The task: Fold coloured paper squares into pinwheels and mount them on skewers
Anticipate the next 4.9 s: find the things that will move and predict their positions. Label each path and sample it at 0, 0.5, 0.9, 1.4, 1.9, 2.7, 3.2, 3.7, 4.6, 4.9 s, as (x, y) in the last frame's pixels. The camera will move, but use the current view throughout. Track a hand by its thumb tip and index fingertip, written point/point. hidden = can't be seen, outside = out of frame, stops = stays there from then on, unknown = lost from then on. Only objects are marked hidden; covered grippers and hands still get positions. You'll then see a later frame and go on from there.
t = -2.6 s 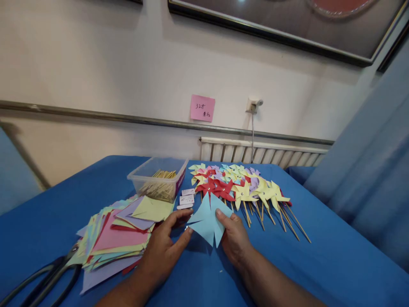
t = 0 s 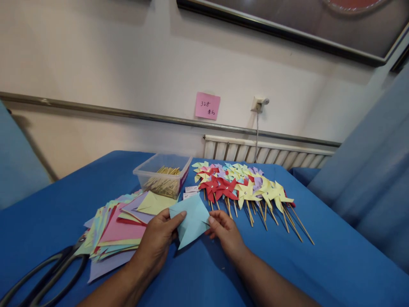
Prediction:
light blue paper pinwheel square: (191, 219) (191, 219) (195, 220) (202, 230) (189, 222) (191, 221) (193, 222) (194, 219) (202, 241) (202, 233)
left hand: (190, 213)/(187, 214) (191, 213)/(188, 213) (192, 214)/(192, 213) (203, 226)/(207, 226) (192, 217)/(196, 211) (194, 218)/(197, 214) (199, 223)/(202, 218) (203, 227)/(203, 221) (204, 243)/(204, 243) (204, 232)/(203, 230)
right hand: (209, 216)/(208, 216) (210, 217)/(213, 210) (206, 222)/(211, 213) (215, 214)/(217, 205) (210, 241)/(200, 226) (205, 231)/(204, 235) (204, 233)/(203, 236) (204, 232)/(203, 237) (199, 240)/(204, 229) (201, 228)/(205, 224)

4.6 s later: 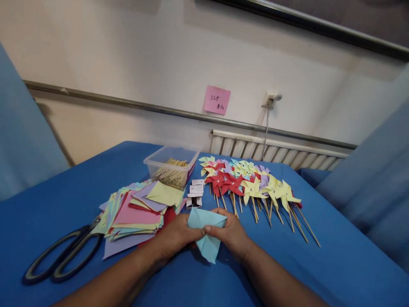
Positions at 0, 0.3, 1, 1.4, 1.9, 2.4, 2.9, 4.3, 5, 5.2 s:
light blue paper pinwheel square: (207, 230) (207, 223) (212, 211) (204, 209) (198, 213) (199, 213) (201, 214) (210, 232) (212, 218) (211, 218)
left hand: (209, 232)/(209, 232) (209, 222)/(209, 220) (211, 210)/(216, 213) (206, 206)/(210, 209) (199, 208)/(204, 210) (201, 208)/(205, 212) (206, 215)/(204, 221) (210, 233)/(213, 228) (211, 218)/(212, 219) (211, 217)/(214, 219)
right hand: (205, 229)/(209, 219) (207, 218)/(210, 215) (216, 207)/(217, 207) (220, 206)/(220, 201) (209, 228)/(203, 226) (210, 227)/(205, 225) (213, 223)/(214, 227) (215, 218)/(212, 214) (214, 212)/(218, 209) (212, 214)/(216, 210)

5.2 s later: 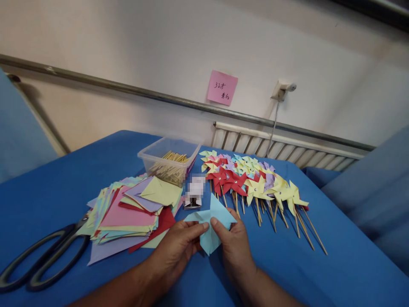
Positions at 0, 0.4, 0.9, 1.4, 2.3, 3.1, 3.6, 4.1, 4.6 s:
light blue paper pinwheel square: (210, 223) (201, 216) (199, 218) (202, 222) (208, 238) (211, 225) (207, 224) (196, 219) (202, 223)
left hand: (211, 223)/(214, 224) (200, 214)/(205, 209) (199, 216)/(203, 213) (207, 221)/(208, 218) (211, 237)/(213, 235) (212, 223)/(212, 220) (207, 219)/(208, 216) (196, 213)/(199, 205) (205, 222)/(202, 222)
right hand: (213, 218)/(217, 213) (218, 221)/(224, 201) (207, 236)/(203, 234) (212, 228)/(213, 235) (217, 221)/(214, 214) (216, 218)/(221, 214) (212, 220)/(217, 211) (203, 243)/(199, 235) (207, 231)/(210, 237)

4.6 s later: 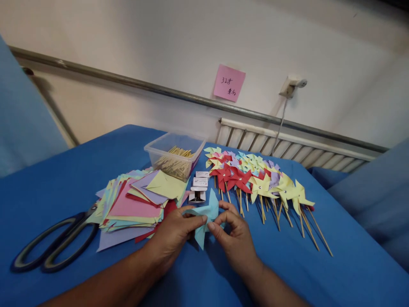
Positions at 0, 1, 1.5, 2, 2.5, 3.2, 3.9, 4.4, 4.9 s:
light blue paper pinwheel square: (206, 217) (208, 218) (207, 218) (208, 219) (208, 221) (212, 221) (227, 263) (229, 284) (227, 273)
left hand: (209, 215)/(206, 216) (211, 218)/(209, 220) (211, 219)/(208, 223) (212, 220)/(209, 223) (212, 219)/(210, 218) (211, 220)/(208, 224) (225, 262)/(217, 254) (227, 293)/(219, 275) (228, 278)/(223, 269)
right hand: (211, 225)/(214, 230) (214, 222)/(218, 230) (212, 223)/(217, 231) (214, 221)/(218, 231) (222, 214)/(221, 212) (214, 218)/(219, 211) (220, 207)/(217, 208) (206, 213)/(202, 211) (206, 214)/(203, 214)

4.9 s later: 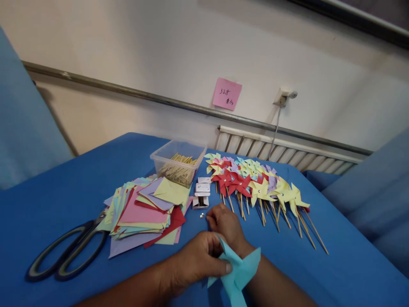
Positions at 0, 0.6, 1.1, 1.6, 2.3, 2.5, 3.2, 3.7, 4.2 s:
light blue paper pinwheel square: (236, 269) (214, 216) (204, 206) stops
left hand: (237, 273)/(232, 266) (213, 213)/(209, 211) (204, 203)/(201, 205) stops
right hand: (211, 218)/(208, 218) (210, 218)/(206, 217) (219, 217)/(214, 221) (218, 216)/(217, 222) (217, 215)/(214, 220) (216, 213)/(215, 219) (214, 223)/(207, 226) (215, 229)/(213, 234) (214, 225)/(213, 231)

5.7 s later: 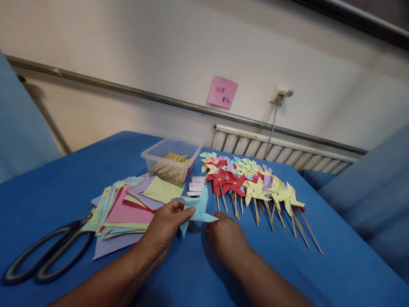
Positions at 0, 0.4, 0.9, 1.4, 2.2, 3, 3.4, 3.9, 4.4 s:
light blue paper pinwheel square: (197, 211) (194, 208) (200, 213) (201, 214) (201, 214) (204, 214) (205, 216) (205, 216) (202, 219)
left hand: (196, 208)/(194, 208) (195, 206)/(189, 208) (200, 214)/(198, 216) (203, 219)/(199, 216) (202, 217)/(202, 214) (200, 221)/(203, 217) (201, 221)/(203, 218) (200, 222)/(201, 218) (197, 223)/(201, 219)
right hand: (211, 228)/(208, 232) (215, 225)/(212, 228) (207, 220)/(202, 223) (208, 219)/(205, 222) (207, 218)/(204, 223) (206, 220)/(206, 223) (204, 222)/(212, 201) (202, 221)/(202, 215) (204, 220)/(203, 219)

